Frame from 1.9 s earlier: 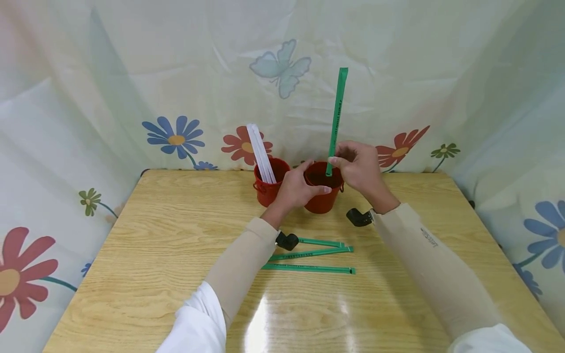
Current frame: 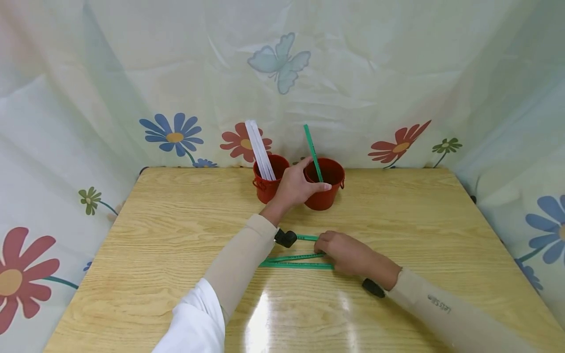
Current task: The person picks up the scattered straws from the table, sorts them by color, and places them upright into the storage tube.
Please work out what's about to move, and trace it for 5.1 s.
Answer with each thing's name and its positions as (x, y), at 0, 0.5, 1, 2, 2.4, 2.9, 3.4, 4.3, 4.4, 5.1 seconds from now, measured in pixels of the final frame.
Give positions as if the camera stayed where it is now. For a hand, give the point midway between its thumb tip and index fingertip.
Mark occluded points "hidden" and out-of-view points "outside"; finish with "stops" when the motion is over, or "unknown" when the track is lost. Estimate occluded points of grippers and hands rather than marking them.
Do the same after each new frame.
green wrapped straw: (303, 257) (309, 253) (322, 226) (341, 138) (334, 134) (325, 144) (315, 152) stops
green wrapped straw: (305, 266) (305, 266) (305, 266) (305, 266) (305, 266) (305, 266) (305, 266) (305, 267) (304, 267) (303, 278)
right hand: (336, 256) (348, 254) (356, 240) (350, 164) (343, 155) (339, 164) (341, 164) (339, 268) (340, 269) (351, 273)

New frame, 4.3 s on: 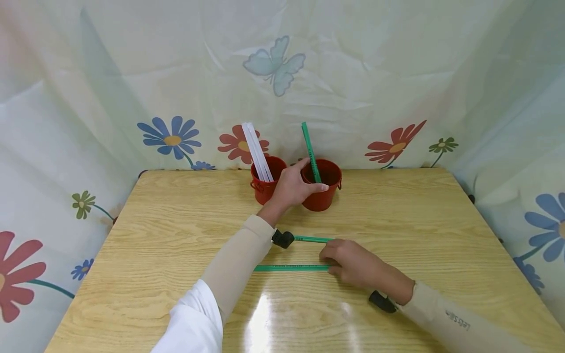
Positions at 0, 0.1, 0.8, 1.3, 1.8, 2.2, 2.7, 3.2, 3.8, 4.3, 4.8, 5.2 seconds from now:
green wrapped straw: (303, 268) (302, 268) (301, 279) (310, 268) (321, 197) (328, 143) (324, 127) (314, 153) stops
right hand: (337, 268) (338, 269) (349, 273) (358, 269) (349, 217) (345, 177) (339, 160) (337, 167) (340, 200) (329, 236) (332, 243) (336, 245)

